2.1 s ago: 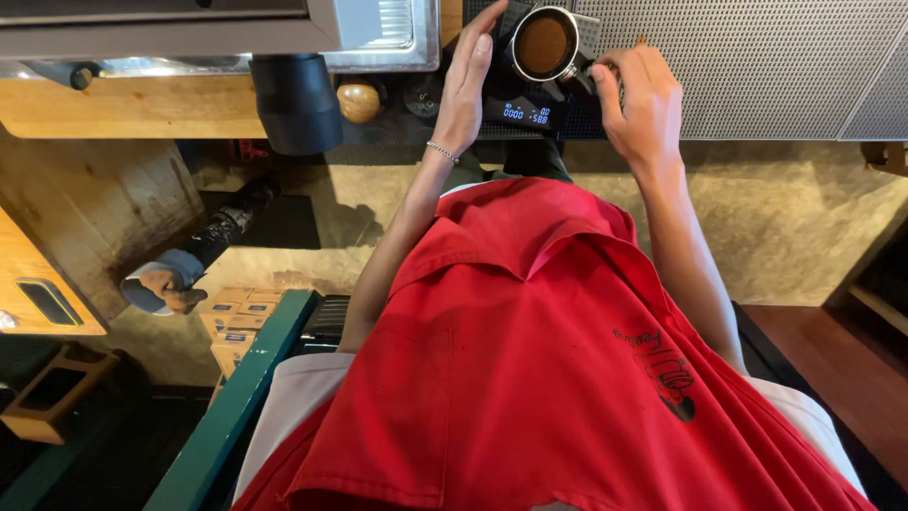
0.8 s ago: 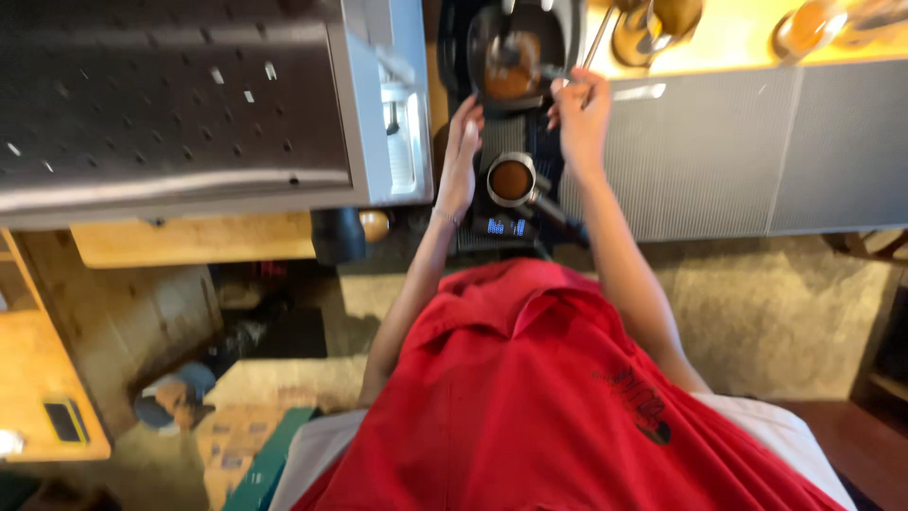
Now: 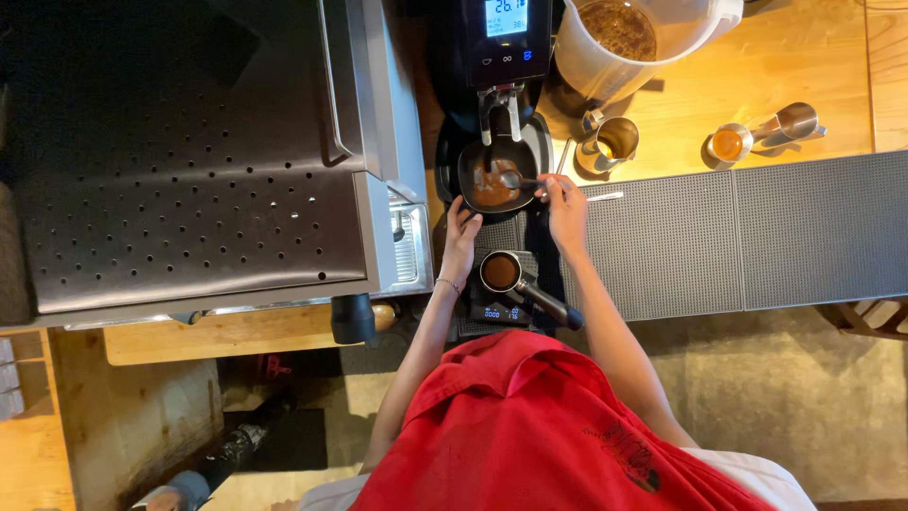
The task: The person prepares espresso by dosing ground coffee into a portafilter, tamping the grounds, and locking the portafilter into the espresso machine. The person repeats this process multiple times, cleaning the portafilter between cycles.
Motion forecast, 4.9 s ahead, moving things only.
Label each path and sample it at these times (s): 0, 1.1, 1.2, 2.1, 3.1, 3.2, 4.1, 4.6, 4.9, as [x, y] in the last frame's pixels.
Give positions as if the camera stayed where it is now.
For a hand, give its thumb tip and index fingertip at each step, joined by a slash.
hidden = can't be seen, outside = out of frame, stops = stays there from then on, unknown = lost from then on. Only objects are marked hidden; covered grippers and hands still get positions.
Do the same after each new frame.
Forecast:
large metal spoon: [546, 187] [520, 279] [521, 273] [522, 263] [524, 267] [524, 267] stops
left hand: [479, 216]/[460, 197] [464, 244]/[455, 227] stops
right hand: [551, 178]/[537, 178] [541, 277]/[530, 284] [545, 281]/[534, 282] [555, 261]/[540, 265] [556, 258]/[540, 267] [557, 258]/[541, 267] [566, 255]/[552, 263] stops

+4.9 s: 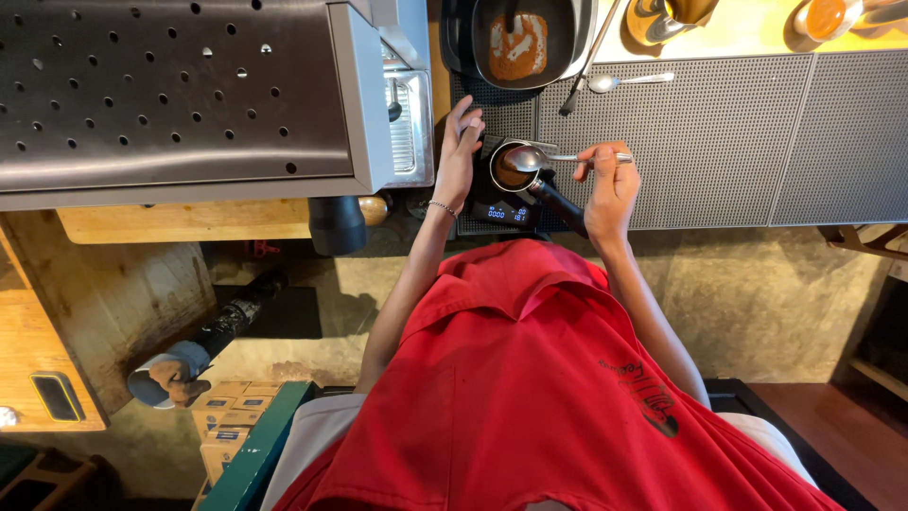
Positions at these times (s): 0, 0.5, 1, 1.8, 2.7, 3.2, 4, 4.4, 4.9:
portafilter with black handle: [535, 185] [535, 185] [535, 185] [533, 190] [371, 278] [375, 276] [357, 282] [360, 279] [363, 274]
large metal spoon: [556, 159] [556, 153] [591, 67] [528, 72] hidden hidden hidden hidden hidden
metal dosing ring: [515, 166] [515, 166] [515, 166] [508, 177] [367, 256] [379, 252] [429, 239] stops
round dark coffee distributor: [417, 204] [417, 204] [417, 204] [417, 204] [417, 204] [417, 204] [417, 204] [418, 205] [359, 261]
left hand: [474, 122]/[468, 98] [473, 117]/[467, 94] [478, 108]/[469, 86] [458, 179]/[453, 157] [364, 279]/[375, 271] [388, 284]/[404, 287] [360, 296]/[370, 305] [360, 293]/[370, 299] [362, 288]/[375, 291]
right hand: [608, 146]/[579, 158] [608, 139]/[581, 153] [629, 69]/[599, 76] [540, 188]/[559, 176] [369, 292]/[378, 303] [385, 285]/[387, 276] [424, 258]/[428, 227] [403, 234]/[405, 214] [354, 286]/[324, 257]

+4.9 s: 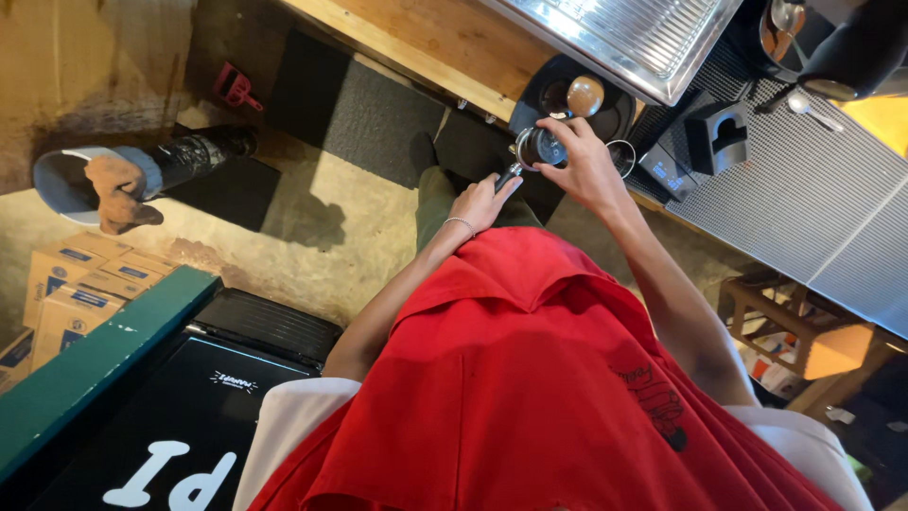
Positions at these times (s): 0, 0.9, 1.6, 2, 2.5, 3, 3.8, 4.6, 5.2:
round dark coffee distributor: [546, 146] [541, 149] [614, 123] stops
tamper with wooden handle: [583, 95] [583, 95] [583, 95] [584, 96] [549, 140] [541, 138] [535, 138] [571, 108] [584, 91]
right hand: [537, 169]/[537, 119] [535, 178]/[550, 132] [599, 144]/[612, 108] [564, 131]/[604, 73] [544, 152]/[546, 135] [529, 156]/[545, 144] [514, 123]/[529, 132] [576, 126]/[588, 89] [545, 116]/[559, 94]

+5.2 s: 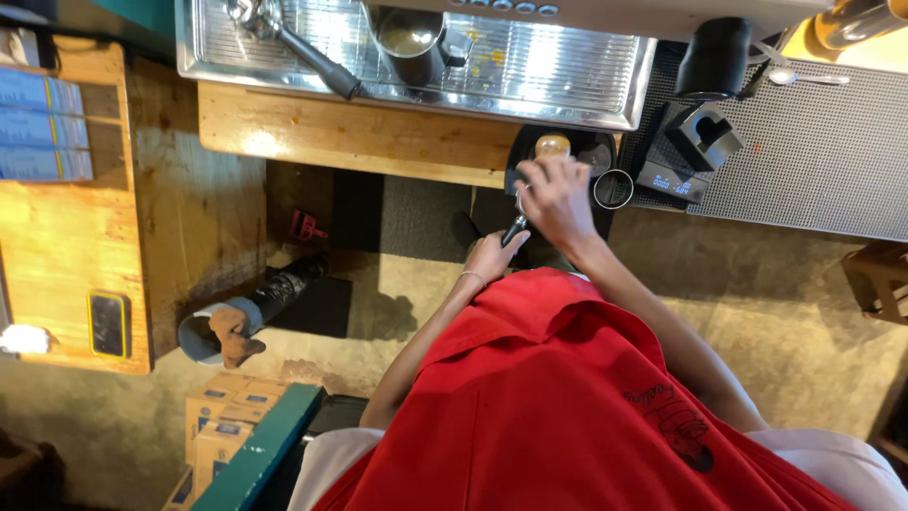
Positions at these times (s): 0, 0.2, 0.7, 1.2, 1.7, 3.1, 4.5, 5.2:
portafilter with black handle: [519, 221] [508, 244] [494, 217] [495, 111] [452, 54] [445, 71] [455, 64] [455, 64]
steel pitcher: [413, 43] [413, 43] [413, 43] [413, 43] [413, 43] [413, 43] [490, 45] [480, 47]
left hand: [525, 232]/[515, 250] [519, 247]/[505, 267] [481, 226]/[479, 265] [420, 198]/[456, 201] [446, 228]/[467, 226] [452, 152]/[465, 137] [508, 70]/[448, 5] [330, 118]/[308, 86]
right hand: [517, 183]/[520, 164] [497, 207]/[508, 200] [487, 242]/[477, 230] [467, 134]/[465, 122] [441, 54]/[444, 44] [464, 23]/[441, 42] [527, 101]/[506, 120] [367, 115]/[368, 109]

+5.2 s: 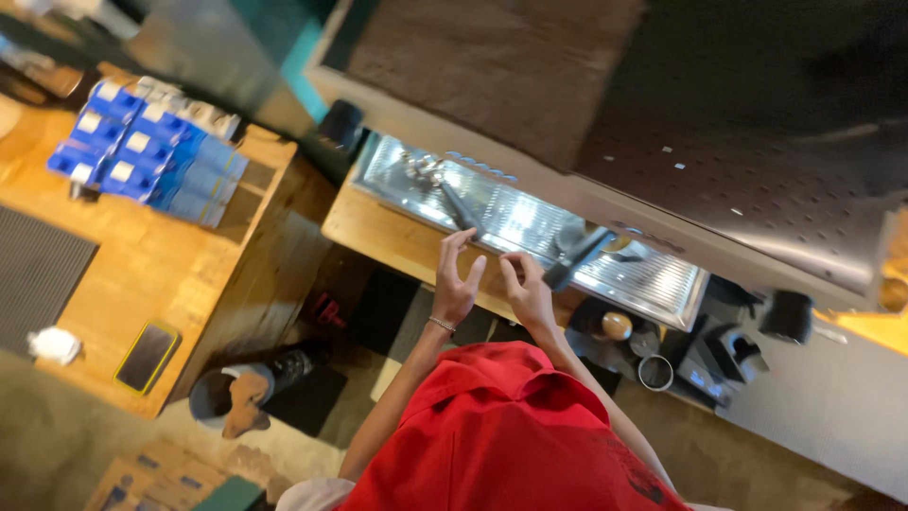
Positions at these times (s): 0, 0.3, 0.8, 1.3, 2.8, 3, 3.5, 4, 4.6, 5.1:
portafilter with black handle: [444, 190] [442, 188] [445, 182] [495, 257] [790, 373] [799, 371] [809, 379] stops
metal dosing ring: [655, 372] [655, 372] [655, 372] [655, 372] [674, 377] [670, 375] [739, 373] [785, 353] [818, 357] [818, 357]
left hand: [482, 257]/[474, 231] [414, 258]/[401, 234] [398, 256]/[390, 234] [489, 285]/[496, 265] [675, 400]/[708, 364] [666, 393]/[701, 362] [746, 403]/[772, 355] [780, 376]/[816, 335] [806, 381]/[798, 333] [754, 377]/[751, 337]
right hand: [502, 260]/[501, 256] [439, 229]/[448, 202] [435, 206]/[449, 193] [490, 278]/[513, 268] [806, 392]/[801, 391] [806, 382]/[813, 400] [794, 402]/[795, 394] [755, 427]/[759, 401] [768, 415]/[772, 392] [820, 404]/[822, 382]

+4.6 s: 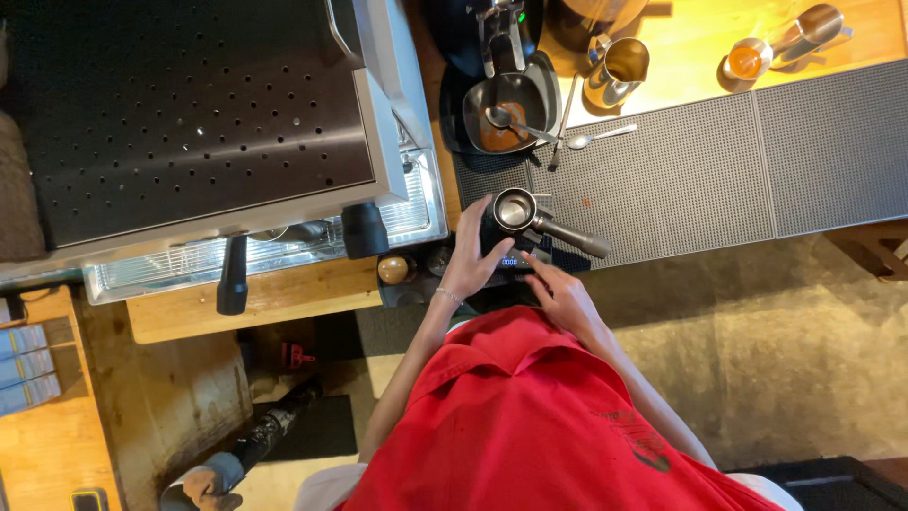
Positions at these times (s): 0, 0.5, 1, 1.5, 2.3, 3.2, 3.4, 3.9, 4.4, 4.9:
portafilter with black handle: [541, 223] [541, 223] [541, 223] [541, 223] [541, 217] [506, 67] stops
metal dosing ring: [514, 209] [514, 209] [514, 209] [514, 209] [517, 202] [498, 25] [498, 26] [499, 32] stops
left hand: [512, 239]/[490, 195] [492, 255]/[474, 218] [495, 255]/[477, 218] [496, 253]/[479, 217] [487, 234]/[470, 200] [462, 226]/[454, 198] [462, 226]/[453, 197] [462, 226]/[456, 199] stops
right hand: [525, 279]/[520, 255] [528, 256]/[518, 235] [553, 241]/[542, 224] [570, 222]/[568, 202] [554, 237]/[572, 233] [501, 99]/[506, 101] [499, 99]/[506, 102] [501, 104]/[504, 105] [504, 109]/[510, 100] [532, 167]/[543, 150]

